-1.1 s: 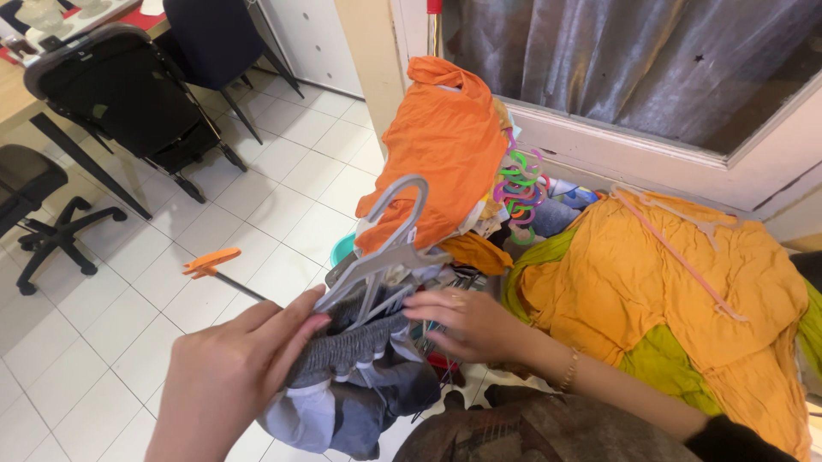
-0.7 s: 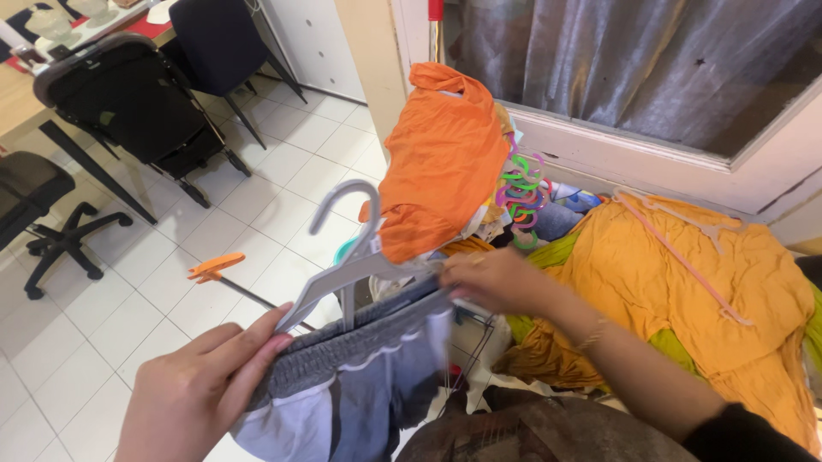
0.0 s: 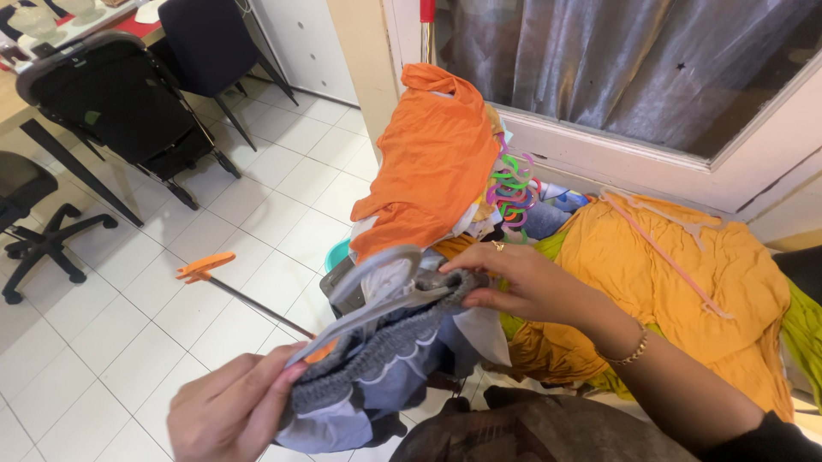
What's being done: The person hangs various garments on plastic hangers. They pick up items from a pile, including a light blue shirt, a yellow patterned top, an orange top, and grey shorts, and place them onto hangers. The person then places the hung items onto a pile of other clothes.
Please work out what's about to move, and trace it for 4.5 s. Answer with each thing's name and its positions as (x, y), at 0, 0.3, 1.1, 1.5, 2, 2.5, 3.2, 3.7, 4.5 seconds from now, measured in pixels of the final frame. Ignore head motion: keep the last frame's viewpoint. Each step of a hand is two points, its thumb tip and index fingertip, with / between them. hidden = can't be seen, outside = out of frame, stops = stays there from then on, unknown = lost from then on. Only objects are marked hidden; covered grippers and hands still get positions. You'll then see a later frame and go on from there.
grey shorts with white pockets: (383, 366) (380, 376) (187, 191) (283, 216) (423, 295) (404, 311) (337, 330) (478, 242) (511, 268)
grey plastic clip hanger: (383, 303) (385, 299) (232, 179) (89, 66) (396, 136) (429, 192) (679, 132) outside outside
left hand: (301, 367)/(298, 343) (308, 356)/(304, 331) (236, 379)/(179, 368) (208, 338)/(153, 322) (315, 275)/(322, 251) (331, 284)/(347, 267) (243, 277)/(256, 245) (466, 119)/(482, 106) (625, 261)/(620, 228)
right hand: (462, 308)/(441, 268) (440, 330)/(438, 297) (120, 77)/(167, 82) (151, 62)/(209, 70) (453, 179)/(457, 181) (466, 231)/(459, 243) (655, 189)/(638, 192) (806, 231)/(777, 227) outside

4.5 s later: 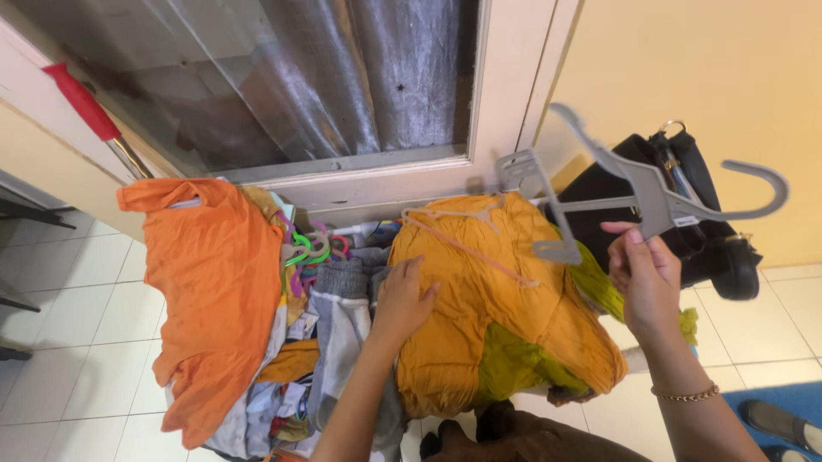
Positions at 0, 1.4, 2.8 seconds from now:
grey plastic clip hanger: (642, 199) (343, 432) hidden
left hand: (436, 286)/(419, 256) (353, 421)/(314, 403) outside
right hand: (633, 233)/(608, 229) (329, 422)/(332, 434) (342, 455)/(339, 442)

